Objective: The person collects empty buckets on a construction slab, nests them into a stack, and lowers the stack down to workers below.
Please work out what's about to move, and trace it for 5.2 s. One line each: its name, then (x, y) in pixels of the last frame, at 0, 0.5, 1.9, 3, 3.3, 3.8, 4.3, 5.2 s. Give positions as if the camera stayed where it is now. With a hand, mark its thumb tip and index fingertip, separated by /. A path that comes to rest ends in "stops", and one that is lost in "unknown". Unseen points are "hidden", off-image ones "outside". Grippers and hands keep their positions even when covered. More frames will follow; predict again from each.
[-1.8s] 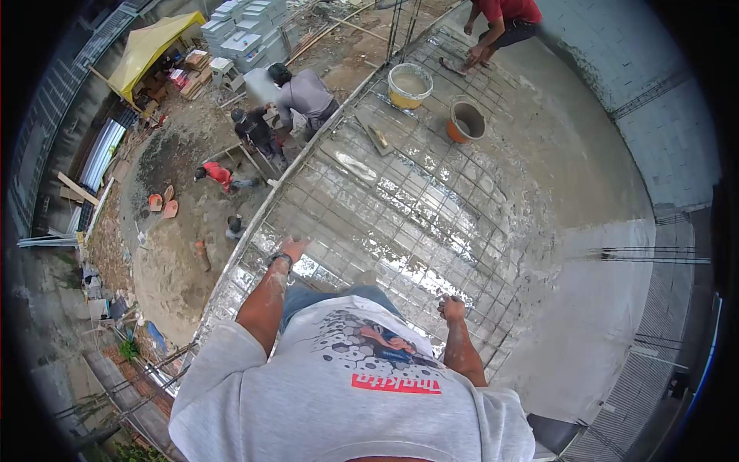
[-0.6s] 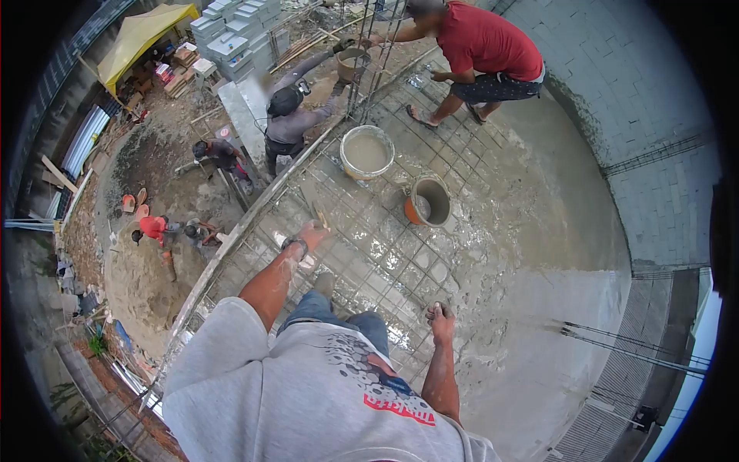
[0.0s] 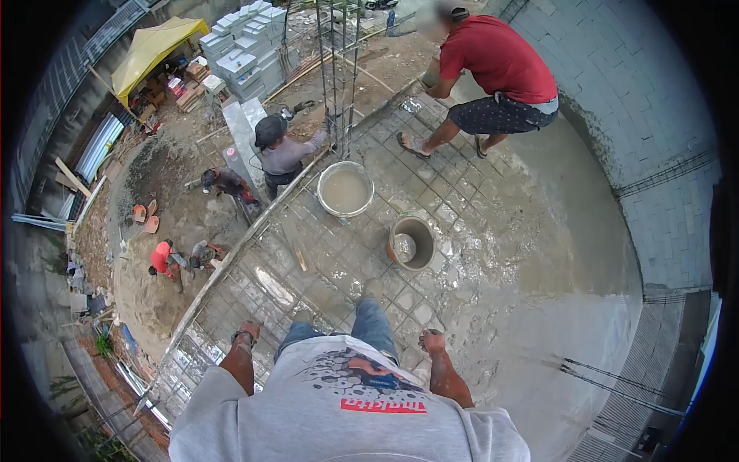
cement-stained orange bucket: (290, 114) (290, 114) (290, 114) (361, 181) (354, 181) (348, 176) (391, 168) (408, 183)
left hand: (263, 326)/(258, 322) (324, 280)/(314, 279) (271, 326)/(267, 324) (367, 256)/(362, 257) (347, 265)/(344, 266) (353, 306)/(348, 308) (361, 266)/(357, 268) (398, 253)/(382, 253)
right hand: (423, 327)/(423, 329) (451, 252)/(451, 252) (399, 314)/(401, 314) (363, 204)/(372, 206) (359, 192)/(376, 195) (375, 192)/(384, 190) (446, 226)/(444, 220) (431, 223)/(435, 223)

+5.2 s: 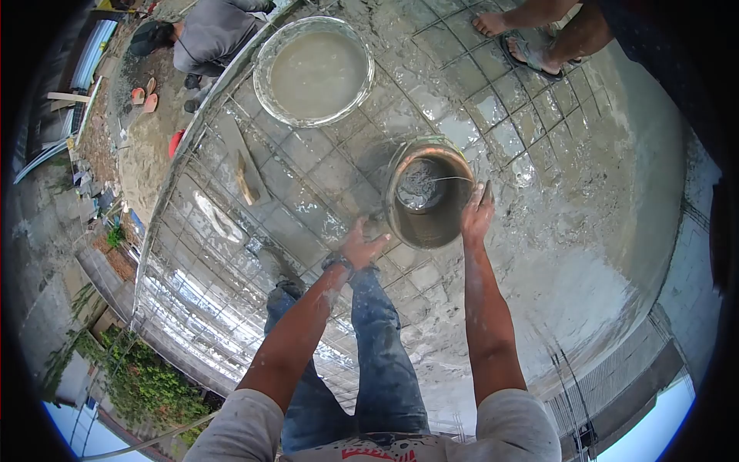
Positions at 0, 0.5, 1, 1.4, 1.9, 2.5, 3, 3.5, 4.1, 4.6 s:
orange bucket: (425, 185) (401, 193) (293, 247) (255, 271) (214, 290) (227, 281) (234, 274) (225, 287) stops
cement-stained orange bucket: (431, 196) (381, 210) (221, 282) (184, 313) (140, 335) (163, 316) (180, 308) (167, 324) (166, 322) (160, 322)
left hand: (389, 238)/(363, 217) (397, 222)/(368, 207) (287, 284)/(269, 285) (245, 306)/(234, 304) (207, 320)/(209, 324) (216, 313)/(215, 309) (218, 304)/(217, 299) (210, 317)/(196, 302) stops
right hand: (479, 186)/(488, 181) (472, 173)/(468, 180) (366, 267)/(376, 265) (301, 294)/(307, 292) (226, 316)/(231, 318) (252, 319)/(263, 316) (248, 325)/(262, 319) (244, 327)/(257, 322) (243, 322)/(257, 316) (242, 321)/(255, 316)

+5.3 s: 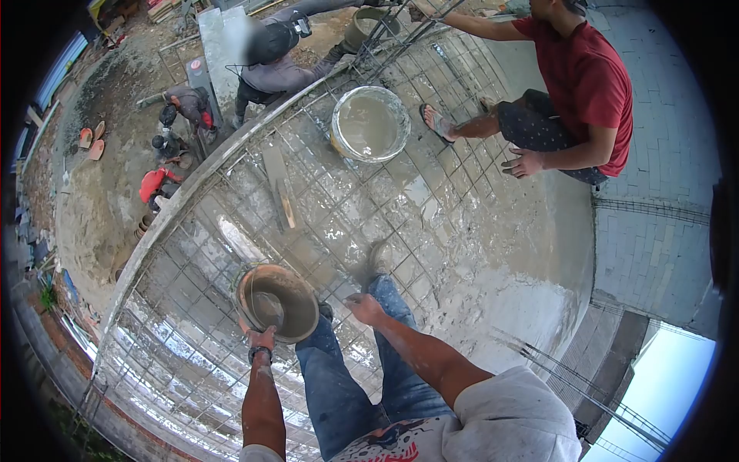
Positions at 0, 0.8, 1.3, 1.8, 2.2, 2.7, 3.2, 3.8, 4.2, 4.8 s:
orange bucket: (276, 303) (276, 301) (280, 302) (295, 293) (325, 283) (364, 255) (367, 240) (354, 239) (351, 240) (335, 241)
cement-stained orange bucket: (278, 304) (279, 302) (282, 303) (297, 295) (329, 285) (368, 257) (370, 242) (357, 240) (357, 243) (345, 246)
grey cement-coated bucket: (372, 30) (372, 30) (372, 30) (372, 30) (372, 30) (372, 30) (432, 199) (426, 199) (425, 217) (368, 249)
left hand: (273, 329)/(239, 322) (273, 331)/(241, 321) (279, 327)/(255, 328) (295, 320)/(268, 324) (324, 307)/(297, 307) (359, 278)/(334, 277) (367, 258)/(338, 263) (353, 257)/(326, 264) (348, 257)/(329, 272) (355, 272)/(317, 269)
right hand: (345, 303)/(349, 300) (346, 301)/(349, 299) (351, 300)/(353, 297) (364, 292)/(365, 290) (406, 270)/(406, 270) (452, 199)/(476, 188) (424, 225)/(423, 231) (435, 219)/(434, 220) (443, 213)/(439, 211) (378, 245)/(383, 225)

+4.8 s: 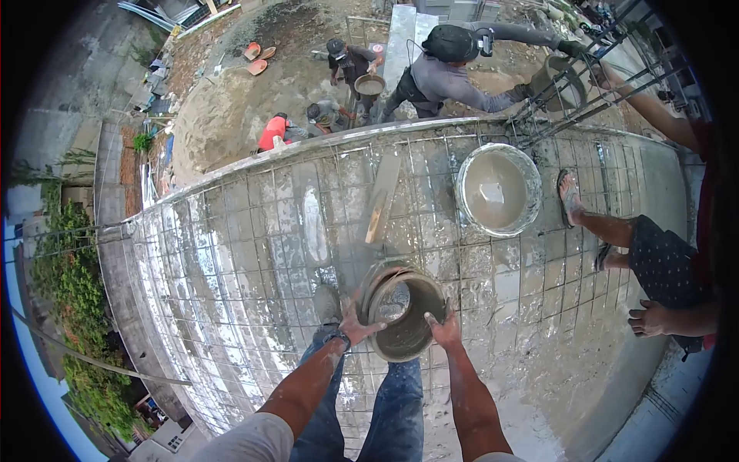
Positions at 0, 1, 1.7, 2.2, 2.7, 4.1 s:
grey cement-coated bucket: (405, 315) (524, 300) (510, 301) (509, 295) (480, 296) (441, 267)
grey cement-coated bucket: (559, 88) (559, 88) (559, 88) (559, 88) (559, 88) (445, 321)
left hand: (384, 325)/(354, 296) (426, 285)/(388, 279) (414, 289)/(375, 277) (410, 288)/(375, 278) (397, 290)/(366, 278) (370, 297)/(363, 286)
right hand: (428, 315)/(448, 300) (423, 358)/(426, 354) (432, 355)/(435, 351) (463, 336)/(474, 336) (574, 297)/(555, 294) (471, 342)/(476, 329)

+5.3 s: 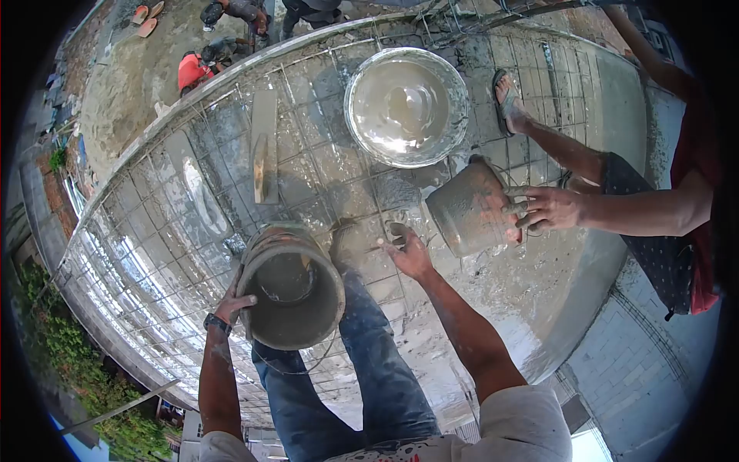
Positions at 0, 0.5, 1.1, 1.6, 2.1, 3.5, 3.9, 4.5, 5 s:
grey cement-coated bucket: (288, 268) hidden hidden hidden hidden hidden hidden hidden (324, 335)
grey cement-coated bucket: (291, 296) (282, 282) (273, 276) (265, 277) (270, 280) (275, 306) (286, 304) (289, 296) (307, 292)
yellow pail with white rim: (405, 107) (405, 107) (405, 107) (405, 107) (402, 111) (400, 110) (410, 256) (363, 382) (314, 401)
left hand: (250, 296)/(247, 271) (250, 289)/(243, 265) (248, 290)/(242, 266) (251, 289)/(243, 265) (257, 288)/(245, 265) (261, 288)/(248, 270) (262, 285)/(254, 265) (245, 280)/(251, 281) (288, 340)/(295, 337)
right hand: (380, 245)/(391, 228) (467, 109)/(455, 110) (446, 65)/(453, 70) (383, 54)/(399, 42) (370, 54)/(392, 39) (427, 147)/(431, 152) (529, 411)/(509, 424) (370, 448)/(363, 451) (332, 441)/(327, 437)

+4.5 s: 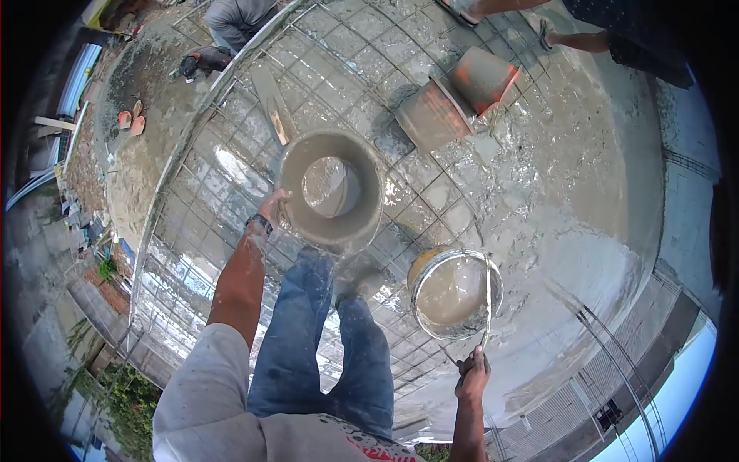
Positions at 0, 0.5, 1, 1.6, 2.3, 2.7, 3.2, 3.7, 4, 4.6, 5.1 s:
orange bucket: hidden hidden hidden hidden (205, 337) (200, 341) (220, 319) (151, 295) (88, 293) (84, 306) hidden
grey cement-coated bucket: hidden (383, 226) (368, 247) hidden hidden hidden hidden hidden hidden hidden hidden
grey cement-coated bucket: (330, 188) (329, 173) (317, 192) (329, 244) (216, 322) (197, 326) (220, 287) (145, 271) (74, 269) (81, 298) hidden
yellow pail with white rim: (455, 293) (417, 360) (402, 353) (373, 363) (323, 377) (323, 377) (323, 377) hidden hidden hidden hidden
left hand: (285, 190)/(291, 191) (339, 228)/(350, 229) (324, 255)/(340, 253) (301, 293)/(292, 287) (190, 354)/(192, 351) (188, 356)/(193, 352) (208, 323)/(217, 318) (140, 304)/(139, 298) (71, 322)/(72, 314) (141, 354)/(151, 358) (142, 343)/(152, 343)
right hand: (483, 349)/(476, 358) (447, 394)/(440, 391) (435, 368)/(439, 377) (312, 310)/(310, 291) (204, 362)/(201, 351) (201, 364)/(195, 355) (195, 327)/(196, 311) (121, 314)/(121, 300) (68, 322)/(65, 306) (121, 321)/(121, 311) (126, 316)/(129, 311)

